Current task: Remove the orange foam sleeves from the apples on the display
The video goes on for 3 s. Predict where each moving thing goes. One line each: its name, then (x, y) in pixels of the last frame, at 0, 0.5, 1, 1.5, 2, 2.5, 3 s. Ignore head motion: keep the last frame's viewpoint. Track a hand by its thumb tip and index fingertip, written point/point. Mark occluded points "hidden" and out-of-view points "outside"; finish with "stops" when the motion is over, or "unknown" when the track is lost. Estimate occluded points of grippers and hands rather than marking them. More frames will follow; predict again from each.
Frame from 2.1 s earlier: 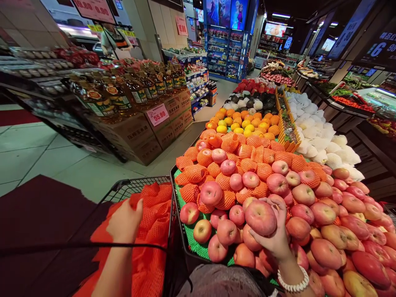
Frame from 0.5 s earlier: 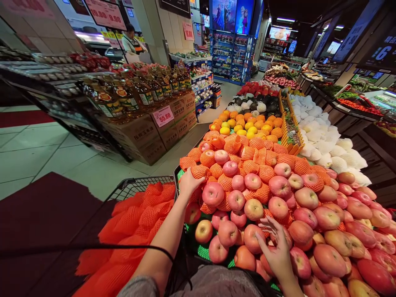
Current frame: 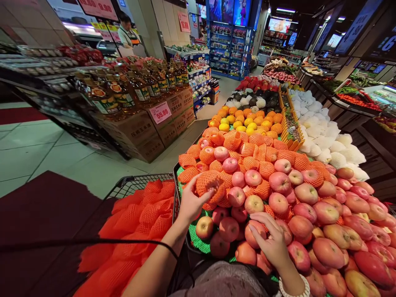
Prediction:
yellowish apple: (210, 186) (233, 199) (246, 208) (264, 212) (259, 208) (255, 206) (255, 206)
orange foam sleeve: (210, 186) (230, 197) (243, 202) (118, 188) hidden hidden hidden
pink apple: hidden hidden hidden hidden hidden (222, 177) (219, 169)
left hand: (213, 187)/(206, 175) (234, 207)/(225, 183) (233, 209)/(236, 191) (141, 186)/(116, 182) (196, 197)/(197, 182) (228, 189)/(220, 168) (225, 178)/(219, 165)
right hand: (252, 223)/(249, 220) (240, 214)/(246, 196) (236, 220)/(252, 193) (272, 214)/(259, 194) unknown

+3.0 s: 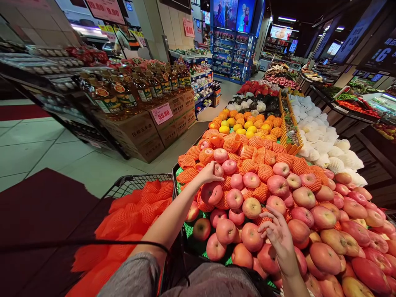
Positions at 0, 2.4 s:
pink apple: (218, 171) (232, 168)
left hand: (223, 180)/(218, 167) (228, 192)/(233, 187)
right hand: (266, 226)/(266, 211) (238, 234)/(222, 223)

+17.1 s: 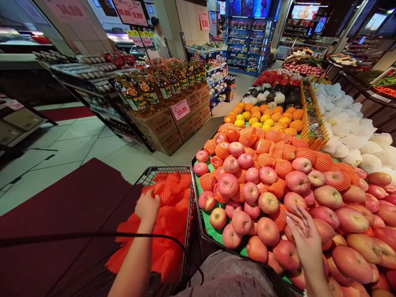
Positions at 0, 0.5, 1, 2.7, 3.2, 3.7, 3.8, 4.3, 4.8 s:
red and yellow apple: (208, 181) (208, 181) (209, 179) (251, 214) (267, 216) (284, 224) (278, 223) (240, 210) (207, 178)
orange foam sleeve: (208, 181) (208, 181) (209, 178) (244, 197) (216, 185) (153, 202) hidden hidden hidden
left hand: (160, 194)/(159, 190) (181, 195)/(177, 196) (215, 180)/(206, 175) (239, 208)/(242, 190) (207, 179)/(208, 176) (174, 196)/(165, 197) (182, 190)/(178, 191) (248, 223)/(239, 193) (210, 183)/(204, 171)
right hand: (287, 218)/(293, 206) (292, 220)/(296, 211) (291, 223)/(293, 213) (243, 223)/(255, 197) (263, 226)/(273, 204) (278, 230)/(289, 212) (270, 231)/(282, 210) (254, 232)/(265, 209) (270, 231)/(279, 213)

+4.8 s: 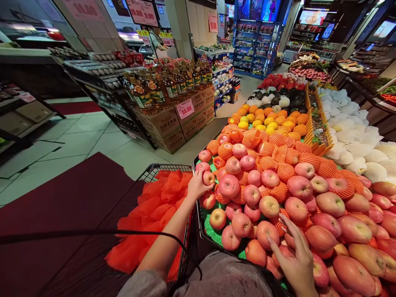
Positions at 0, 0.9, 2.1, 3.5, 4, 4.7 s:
pink apple: (233, 166) (233, 166) (233, 166) (216, 167) (212, 167) (212, 167)
large pink apple: (229, 186) (229, 186) (228, 192) (226, 207) stops
left hand: (212, 183)/(206, 171) (214, 183)/(205, 172) (230, 203)/(228, 180) (214, 174)/(217, 162) (226, 185)/(228, 172) (229, 185)/(229, 172)
right hand: (271, 236)/(280, 218) (277, 239)/(282, 226) (283, 238)/(286, 230) stops

